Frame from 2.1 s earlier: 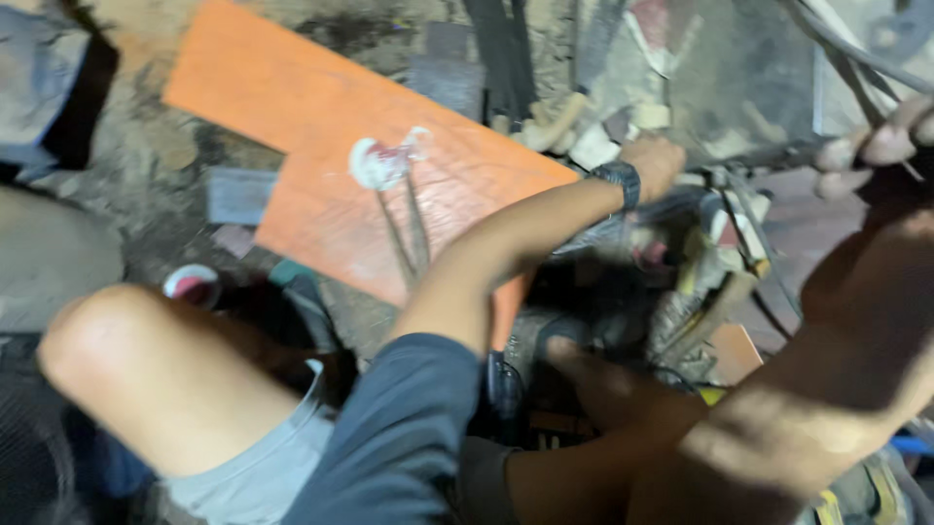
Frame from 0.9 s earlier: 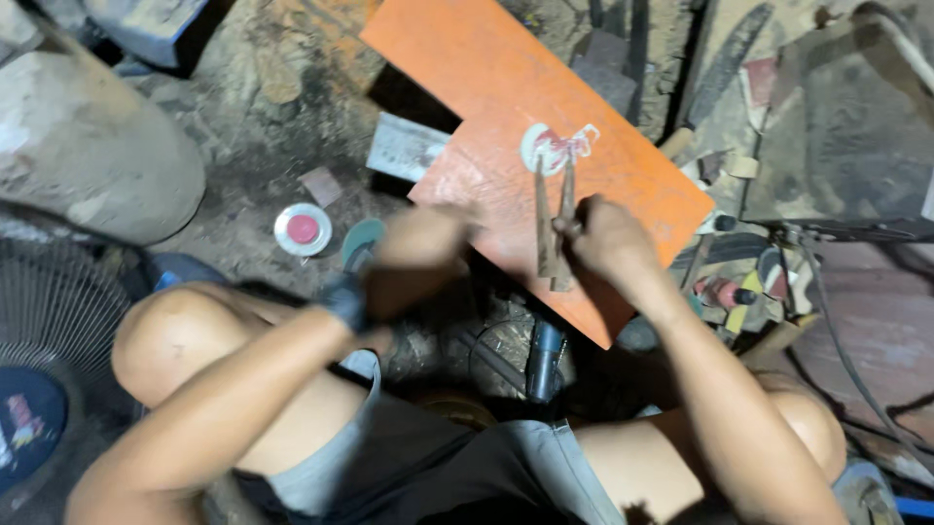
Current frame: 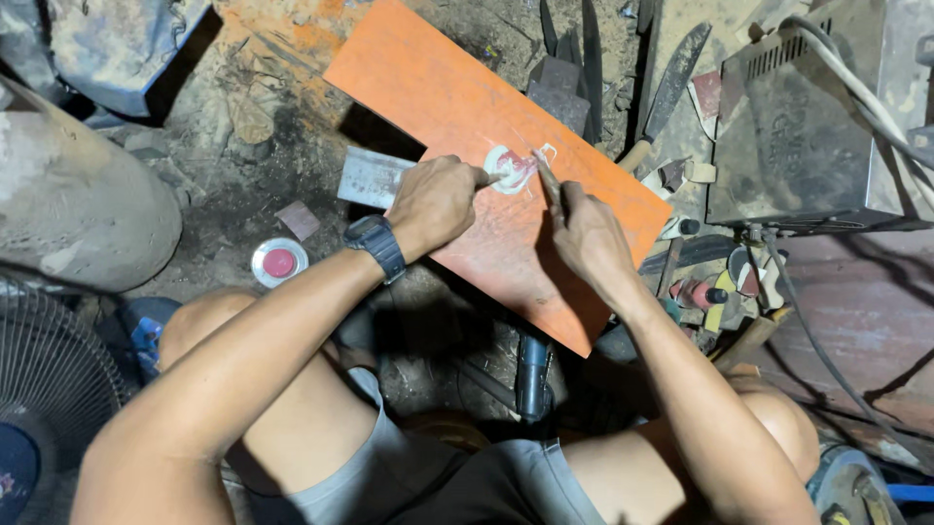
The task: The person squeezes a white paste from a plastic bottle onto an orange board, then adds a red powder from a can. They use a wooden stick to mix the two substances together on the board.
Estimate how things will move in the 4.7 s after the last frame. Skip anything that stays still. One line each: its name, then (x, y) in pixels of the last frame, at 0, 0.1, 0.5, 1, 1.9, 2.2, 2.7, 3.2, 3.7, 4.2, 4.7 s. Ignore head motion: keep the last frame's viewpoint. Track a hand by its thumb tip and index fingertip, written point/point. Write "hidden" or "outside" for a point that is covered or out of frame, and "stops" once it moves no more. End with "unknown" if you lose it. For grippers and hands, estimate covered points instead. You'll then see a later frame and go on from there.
flat wooden mixing stick: (479, 179) (482, 183) (482, 197) (482, 194) (487, 216) (478, 196) (490, 194) (492, 180) (486, 198) (499, 189) (482, 194)
pointed wooden mixing stick: (553, 197) (535, 193) (561, 200) (567, 195) (572, 210) (541, 215) (539, 193) (547, 193) (552, 184) (572, 200) (579, 209)
left hand: (462, 194)/(488, 179) (467, 193)/(491, 182) (460, 199)/(484, 193) (457, 200)/(488, 189) (463, 217)/(487, 213) (447, 209)/(469, 204) (462, 202)/(478, 203) (472, 188)/(493, 181) (464, 205)/(477, 207) (478, 198)/(502, 190) (466, 197)/(480, 194)
right hand: (555, 206)/(562, 200) (539, 204)/(547, 194) (582, 236)/(577, 204) (589, 236)/(581, 197) (590, 231)/(581, 215) (555, 237)/(552, 211) (552, 224)/(552, 198) (557, 223)/(556, 187) (565, 222)/(561, 186) (590, 237)/(584, 206) (593, 243)/(592, 219)

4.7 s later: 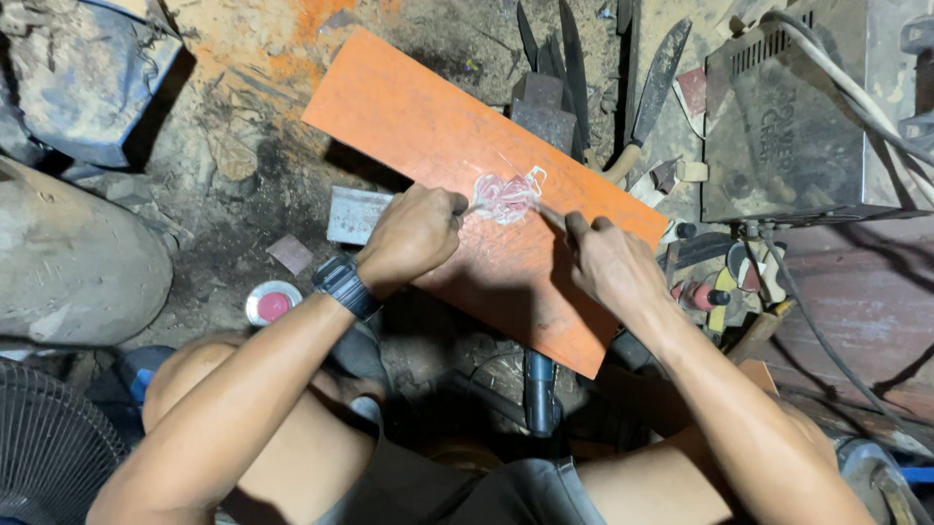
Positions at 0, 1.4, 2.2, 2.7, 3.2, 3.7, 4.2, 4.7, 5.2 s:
flat wooden mixing stick: (464, 213) (465, 218) (477, 198) (469, 213) (471, 210) (461, 217) (471, 214) (480, 223) (464, 210)
pointed wooden mixing stick: (562, 225) (550, 239) (536, 213) (548, 215) (552, 214) (544, 226) (554, 239) (563, 244) (542, 238)
left hand: (445, 222)/(461, 217) (464, 216)/(457, 215) (458, 216)/(480, 202) (449, 232)/(463, 222) (448, 217)/(450, 223) (439, 219)/(441, 225) (447, 220)/(451, 222) (458, 236)/(469, 232) (446, 209)/(466, 204)
right hand: (581, 254)/(577, 229) (572, 257)/(568, 240) (558, 244)/(553, 208) (564, 234)/(560, 213) (568, 235)/(564, 217) (567, 243)/(561, 224) (581, 264)/(565, 237) (587, 264)/(574, 230) (576, 264)/(563, 230)

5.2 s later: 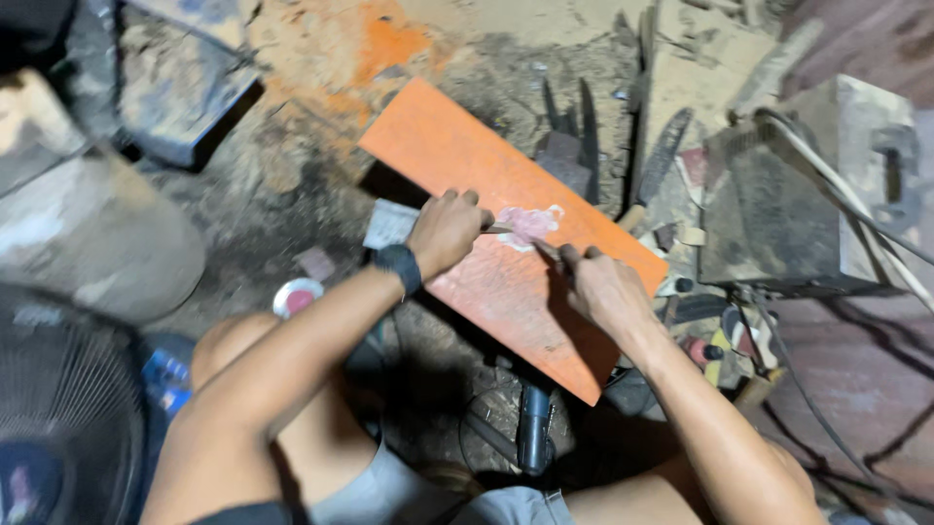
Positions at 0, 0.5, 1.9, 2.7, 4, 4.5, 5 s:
pointed wooden mixing stick: (556, 258) (547, 259) (561, 286) stops
black can with red cap: (301, 300) hidden (636, 199) (622, 205) (621, 195) stops
left hand: (475, 224)/(493, 223) (330, 274)/(329, 251) (594, 193)/(627, 142) (574, 193)/(580, 157) (552, 206)/(569, 160) (544, 205)/(563, 171) (546, 201)/(563, 172)
right hand: (584, 287)/(574, 256) (565, 284)/(570, 258) (608, 252)/(650, 163) (625, 254)/(642, 175) (626, 241)/(635, 162) (635, 245)/(630, 167) (633, 242)/(629, 168)

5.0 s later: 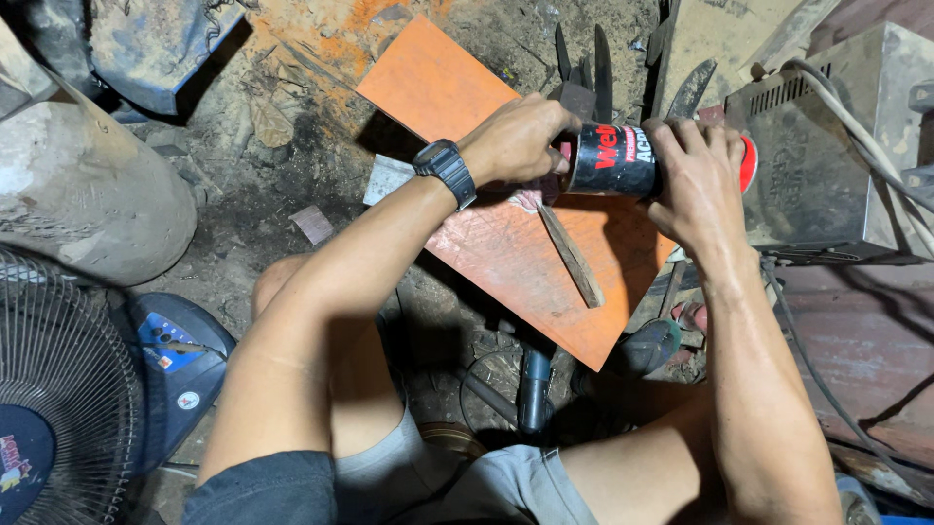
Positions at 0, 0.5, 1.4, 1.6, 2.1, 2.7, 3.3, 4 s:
left hand: (557, 164)/(577, 131) (565, 164)/(585, 113) (563, 164)/(589, 95) (562, 164)/(588, 97) (561, 164)/(587, 102) (561, 161)/(587, 101) (563, 162)/(577, 113) (560, 165)/(573, 113)

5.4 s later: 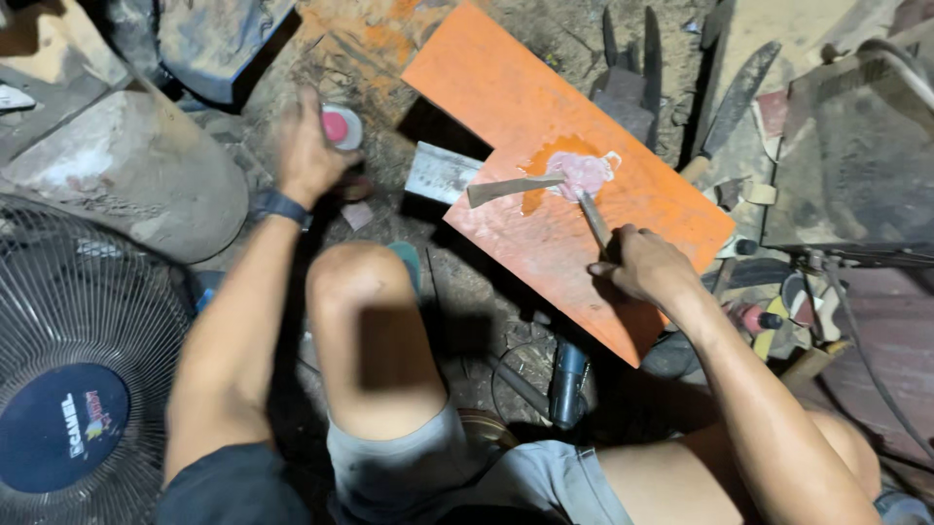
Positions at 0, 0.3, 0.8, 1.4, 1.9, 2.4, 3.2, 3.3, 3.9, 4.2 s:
flat wooden mixing stick: (511, 187) (511, 187) (521, 183) (522, 198) (528, 183) (526, 198) (543, 202) (532, 194) (503, 187) (511, 208)
pointed wooden mixing stick: (600, 233) (601, 233) (620, 217) (620, 204) (609, 228) (598, 231) (599, 203) (596, 225) (620, 239) (589, 245)
black can with red cap: (343, 149) (378, 171) (387, 174) stops
left hand: (359, 157)/(312, 89) (387, 189)/(362, 129) (485, 196)/(496, 176) (487, 212)/(494, 197) (493, 196)/(506, 188) (502, 205)/(505, 206) (513, 217)/(520, 214) (506, 205)/(511, 201) (482, 200)/(483, 200) (490, 208)/(492, 210)
right hand: (593, 268)/(619, 254) (614, 264)/(627, 248) (622, 239)/(628, 212) (620, 218)/(627, 196) (637, 260)/(624, 223) (609, 241)/(600, 221) (610, 232)/(603, 203) (608, 240)/(599, 216) (629, 255)/(621, 229) (617, 270)/(601, 226)

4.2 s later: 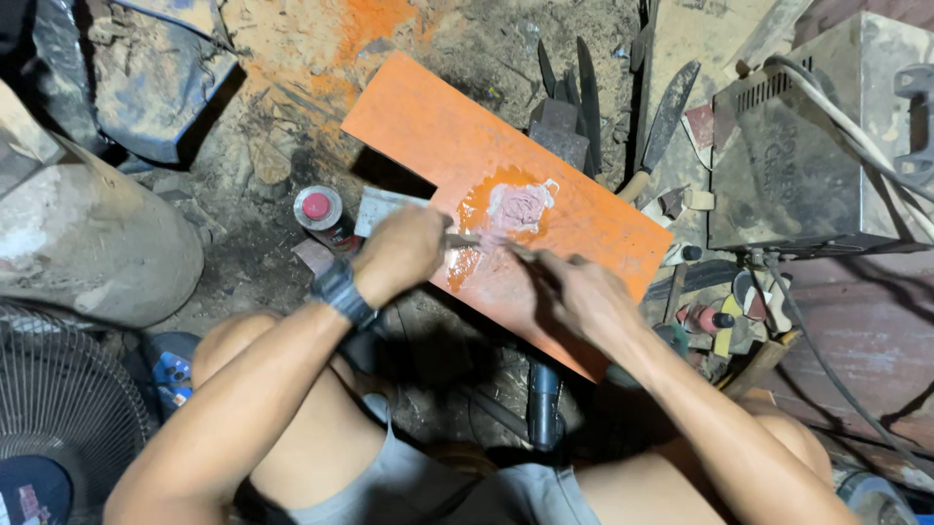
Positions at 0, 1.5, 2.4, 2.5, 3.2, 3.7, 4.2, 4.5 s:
flat wooden mixing stick: (455, 239) (484, 219) (477, 236) (461, 243) (478, 216) (469, 239) (466, 220) (467, 227)
pointed wooden mixing stick: (537, 265) (547, 237) (540, 253) (545, 246) (547, 245) (550, 247) (545, 227) (536, 226)
left hand: (439, 239)/(442, 240) (461, 233)/(469, 222) (455, 245)/(472, 231) (447, 245)/(452, 233) (461, 222)/(471, 208) (444, 249)/(458, 243) (445, 229)/(452, 227) (444, 235)/(442, 234)
right hand: (567, 286)/(548, 246) (577, 279)/(554, 232) (554, 261)/(542, 238) (571, 271)/(553, 236) (568, 262)/(554, 231) (568, 259)/(548, 232) (559, 250)/(553, 232) (556, 251)/(539, 222)

